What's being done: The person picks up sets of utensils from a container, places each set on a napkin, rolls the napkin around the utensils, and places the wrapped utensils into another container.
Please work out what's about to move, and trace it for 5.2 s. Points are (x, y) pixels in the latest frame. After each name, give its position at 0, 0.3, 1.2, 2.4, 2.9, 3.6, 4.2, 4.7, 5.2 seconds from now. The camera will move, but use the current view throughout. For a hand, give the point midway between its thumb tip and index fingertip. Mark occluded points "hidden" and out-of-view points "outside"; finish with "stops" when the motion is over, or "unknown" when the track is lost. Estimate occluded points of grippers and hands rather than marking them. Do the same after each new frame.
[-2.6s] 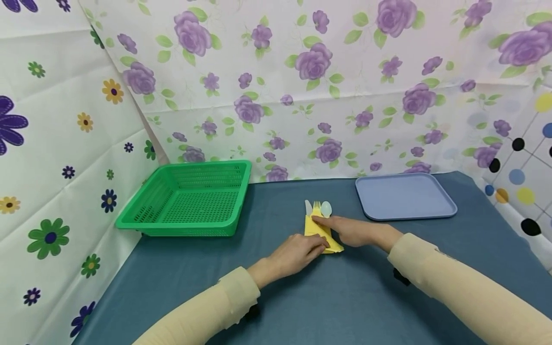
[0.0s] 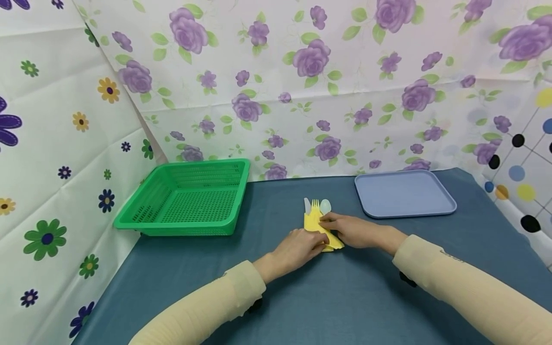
left hand: (323, 246) (322, 243) (321, 244) (314, 243) stops

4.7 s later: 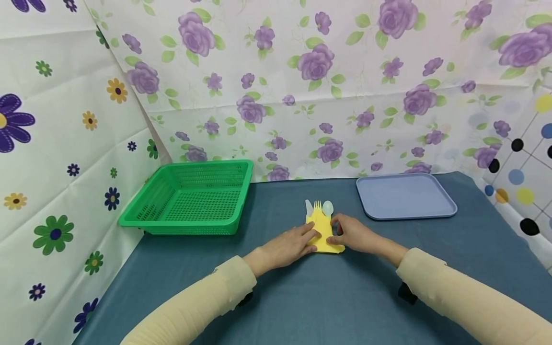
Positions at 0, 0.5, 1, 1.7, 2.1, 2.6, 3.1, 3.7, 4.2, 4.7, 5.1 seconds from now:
yellow napkin bundle with plastic cutlery: (322, 229) (321, 229) (321, 230) (321, 229) (321, 229) (321, 229) (321, 229) (322, 228) (323, 226) (321, 217) (319, 212)
right hand: (323, 231) (322, 231) (319, 232) (320, 232) (320, 232) (320, 232) (320, 232) (320, 232) (321, 230) (320, 223) (318, 219)

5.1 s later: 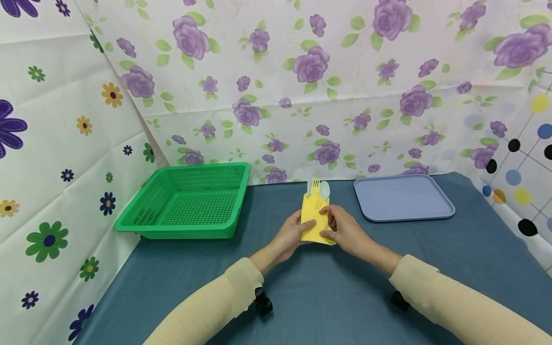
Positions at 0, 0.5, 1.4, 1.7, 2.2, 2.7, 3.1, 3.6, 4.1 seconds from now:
yellow napkin bundle with plastic cutlery: (317, 215) (317, 211) (315, 206) (315, 207) (312, 205) stops

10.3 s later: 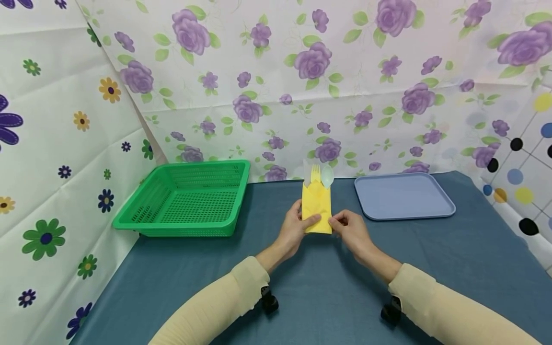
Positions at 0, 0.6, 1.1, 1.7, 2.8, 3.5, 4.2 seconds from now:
yellow napkin bundle with plastic cutlery: (317, 201) (315, 201) (313, 199) (314, 199) (312, 200) (302, 196) (284, 191)
left hand: (313, 205) (311, 205) (310, 204) (310, 203) (309, 205) (299, 201) (281, 196)
right hand: (324, 219) (323, 217) (321, 223) (319, 224) (320, 220) (309, 216) (291, 212)

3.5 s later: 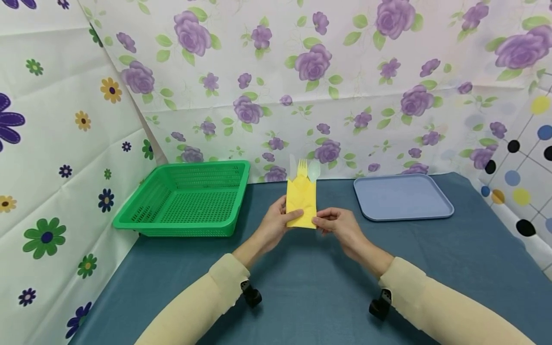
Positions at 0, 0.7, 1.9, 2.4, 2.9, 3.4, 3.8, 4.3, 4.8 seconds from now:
yellow napkin bundle with plastic cutlery: (302, 196) (284, 191) (255, 181) (242, 183) (232, 183) (229, 186) (222, 187) stops
left hand: (299, 202) (281, 196) (253, 185) (240, 186) (230, 186) (226, 188) (221, 189) stops
right hand: (309, 217) (291, 212) (262, 200) (248, 200) (238, 200) (233, 202) (231, 202) (238, 200) (237, 197)

